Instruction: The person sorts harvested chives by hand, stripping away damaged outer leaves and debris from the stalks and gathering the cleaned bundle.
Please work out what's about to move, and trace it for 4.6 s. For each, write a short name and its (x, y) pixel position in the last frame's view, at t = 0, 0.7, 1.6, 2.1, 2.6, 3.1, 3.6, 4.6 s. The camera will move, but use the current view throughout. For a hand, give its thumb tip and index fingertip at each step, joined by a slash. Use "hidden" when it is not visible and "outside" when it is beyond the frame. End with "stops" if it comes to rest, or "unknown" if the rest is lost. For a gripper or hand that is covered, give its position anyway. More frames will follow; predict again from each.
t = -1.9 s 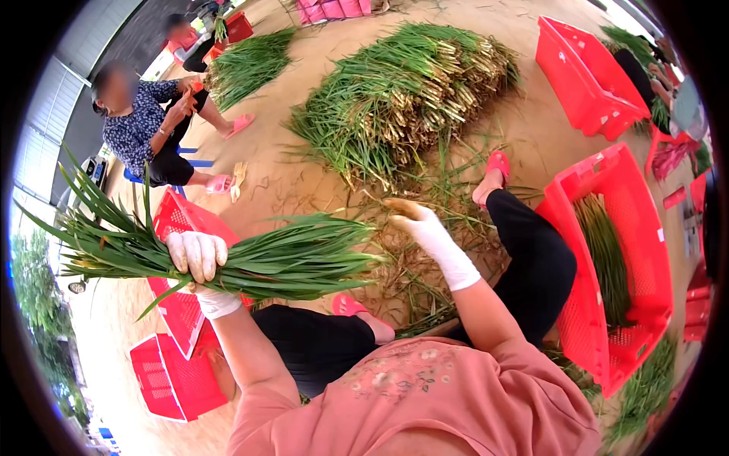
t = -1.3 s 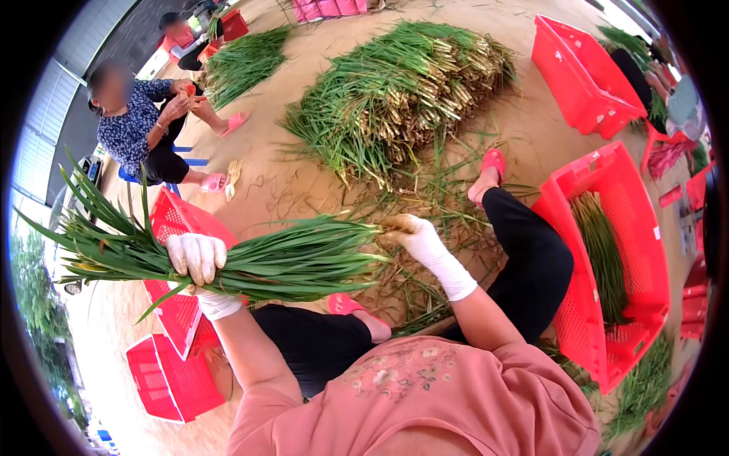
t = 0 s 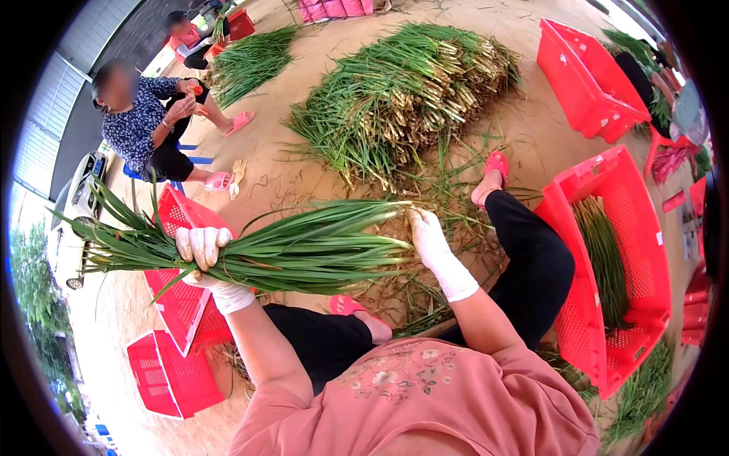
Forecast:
bundle of green chives: (251, 253) (247, 264) (261, 263) (233, 260) (241, 262) (243, 260) (242, 260) (237, 259)
left hand: (195, 275)/(188, 259) (192, 287)/(186, 271) (194, 284)/(190, 268) (177, 277)/(171, 265) (186, 277)/(181, 264) (185, 271)/(181, 261) (187, 269)/(184, 260) (190, 265)/(186, 254)
right hand: (408, 210)/(399, 216) (427, 205)/(419, 201) (380, 229)/(370, 223) (445, 223)/(445, 216) (378, 237)/(374, 229) (418, 244)/(414, 244) (366, 262)/(366, 253) (357, 255)/(355, 241)

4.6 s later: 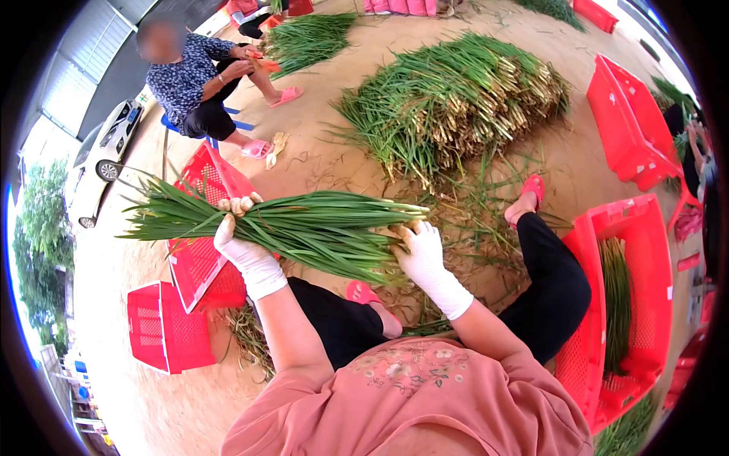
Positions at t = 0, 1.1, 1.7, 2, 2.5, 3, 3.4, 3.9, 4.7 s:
bundle of green chives: (279, 223) (239, 197) (440, 154) (480, 172) (498, 195) (460, 179) (428, 194) (414, 211) (415, 216)
left hand: (229, 220)/(226, 208) (246, 181)/(246, 177) (477, 126)/(451, 93) (401, 122)/(391, 98) (391, 232)/(382, 194) (440, 295)/(439, 255) (452, 295)/(448, 278) (423, 280)/(429, 280) (418, 276)/(428, 271)
right hand: (395, 245)/(397, 231) (457, 249)/(471, 229) (431, 163)/(422, 150) (513, 145)/(480, 121) (528, 168)/(499, 141) (471, 156)/(453, 156) (440, 176)/(431, 177) (423, 265)/(420, 266) (430, 266)/(439, 264)

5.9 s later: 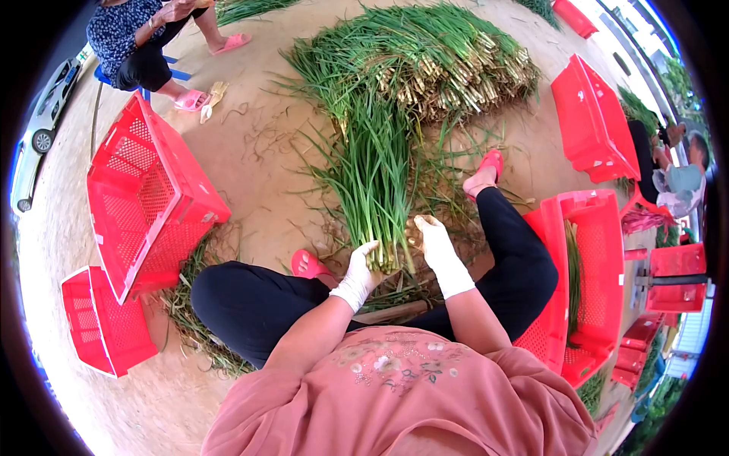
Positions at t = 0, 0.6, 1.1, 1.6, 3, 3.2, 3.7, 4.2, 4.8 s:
bundle of green chives: (375, 182) (370, 184) (368, 184) (365, 186) (369, 186) (369, 185) (370, 187) (355, 188) (350, 173)
left hand: (376, 243)/(390, 241) (383, 256)/(386, 250) (385, 258)/(387, 249) (385, 257)/(384, 248) (384, 257)/(386, 251) (385, 258)/(386, 254) (383, 265)/(384, 252) (357, 278)/(358, 261) (333, 300)/(335, 269)
right hand: (418, 217)/(416, 218) (428, 174)/(423, 177) (394, 232)/(399, 228) (392, 231)/(399, 229) (388, 246)/(391, 252) (394, 253)/(394, 267) (406, 254)/(407, 240) (476, 182)/(474, 184) (448, 175)/(447, 180)

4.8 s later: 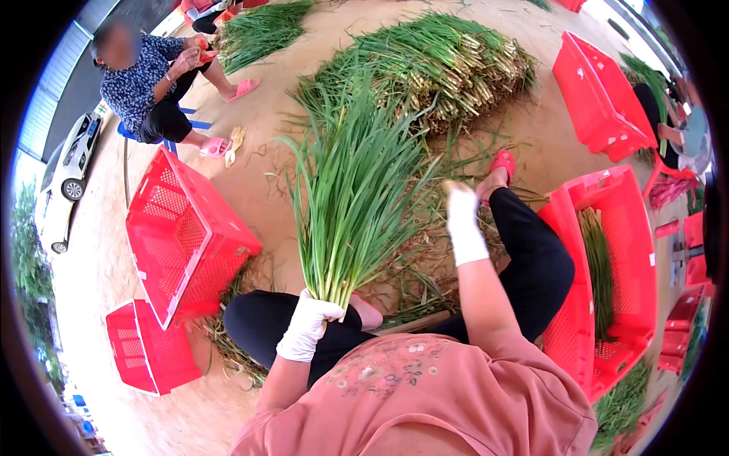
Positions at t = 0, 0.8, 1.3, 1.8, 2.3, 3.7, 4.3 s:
bundle of green chives: (344, 199) (338, 190) (333, 189) (313, 190) (318, 189) (311, 201) (339, 198)
left hand: (340, 311)/(341, 285) (321, 321)/(318, 284) (313, 324)/(310, 284) (295, 325)/(291, 288) (301, 322)/(294, 282) (336, 304)/(332, 284) (349, 300)/(348, 278)
right hand: (448, 185)/(447, 190) (417, 175)/(418, 171) (387, 187)/(392, 179) (527, 189)/(522, 193) (415, 156)/(405, 163) (368, 204)/(367, 202) (355, 207)/(356, 210)

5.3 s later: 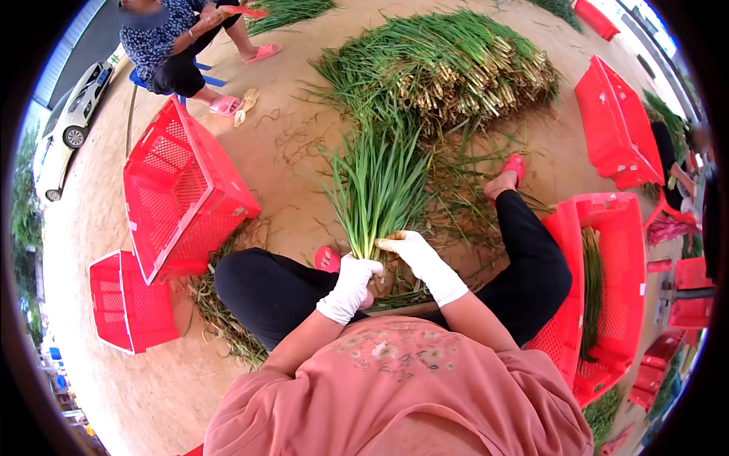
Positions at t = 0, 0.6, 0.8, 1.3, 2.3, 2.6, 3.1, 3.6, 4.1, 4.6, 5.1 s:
bundle of green chives: (376, 192) (382, 193) (382, 192) (381, 195) (383, 203) (372, 199) (424, 178) (426, 196) (421, 197) (414, 196) (412, 196)
left hand: (379, 269)/(377, 260) (389, 268)/(385, 261) (391, 269)/(387, 262) (386, 267)/(383, 261) (380, 262)/(385, 259) (375, 279)/(372, 262) (390, 267)/(376, 222) (414, 246)/(419, 247) (401, 242)/(416, 245) (395, 241)/(414, 247) (393, 238)/(414, 245)
right hand: (378, 242)/(383, 246) (391, 242)/(399, 245) (389, 238)/(394, 246) (392, 253)/(391, 252) (452, 235)/(452, 232) (416, 253)/(400, 256) (395, 235)/(385, 227) (423, 238)/(411, 241) (420, 240)/(410, 247) (426, 218)/(424, 218) (437, 211)/(439, 206)

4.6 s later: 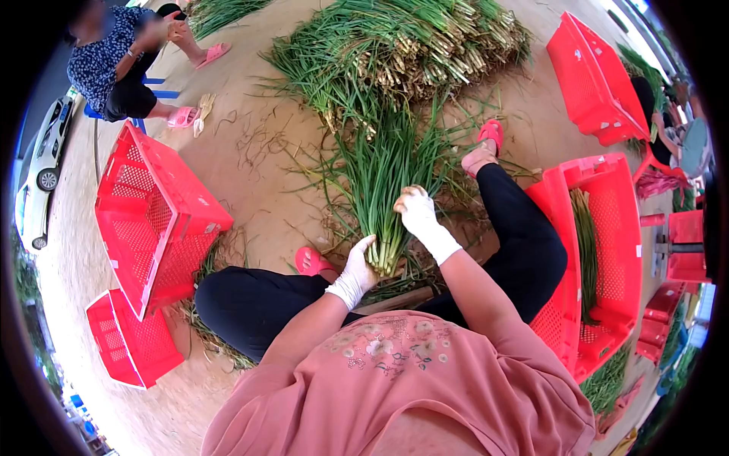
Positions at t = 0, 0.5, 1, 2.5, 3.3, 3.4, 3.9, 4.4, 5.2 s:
left hand: (372, 236)/(394, 239) (370, 234)/(394, 236) (367, 234)/(391, 236) (393, 256)/(399, 251) (391, 262)/(396, 251) (393, 265)/(397, 252) (396, 265)/(397, 254) stops
right hand: (402, 205)/(401, 205) (413, 195)/(415, 189) (438, 162)/(436, 162) (401, 236)/(388, 241) (378, 249)/(382, 236) (381, 243)/(382, 238) (405, 216)/(406, 216) (391, 223)/(394, 223) (390, 223)/(393, 217)

